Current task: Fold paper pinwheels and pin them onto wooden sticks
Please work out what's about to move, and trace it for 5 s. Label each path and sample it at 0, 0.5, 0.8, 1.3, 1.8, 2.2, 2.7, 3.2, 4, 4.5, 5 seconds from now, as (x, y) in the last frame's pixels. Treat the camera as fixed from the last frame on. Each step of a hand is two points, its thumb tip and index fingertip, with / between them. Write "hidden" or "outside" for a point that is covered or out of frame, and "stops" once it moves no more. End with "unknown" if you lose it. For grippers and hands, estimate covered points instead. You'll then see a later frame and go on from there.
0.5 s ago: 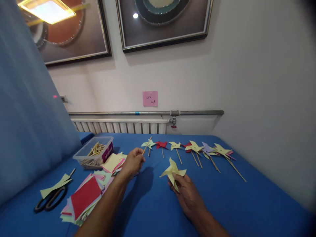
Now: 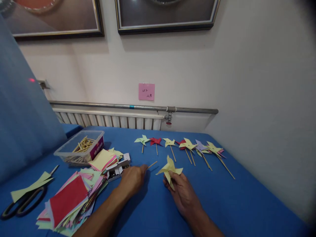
thin wooden stick: (150, 166) (154, 172) (154, 175) stops
left hand: (142, 171)/(146, 172) (148, 175)/(155, 177) (148, 177)/(153, 183) (150, 178)/(155, 180) (151, 178)/(153, 184) (149, 176)/(153, 179) (151, 178)/(155, 181) (149, 177)/(154, 179) stops

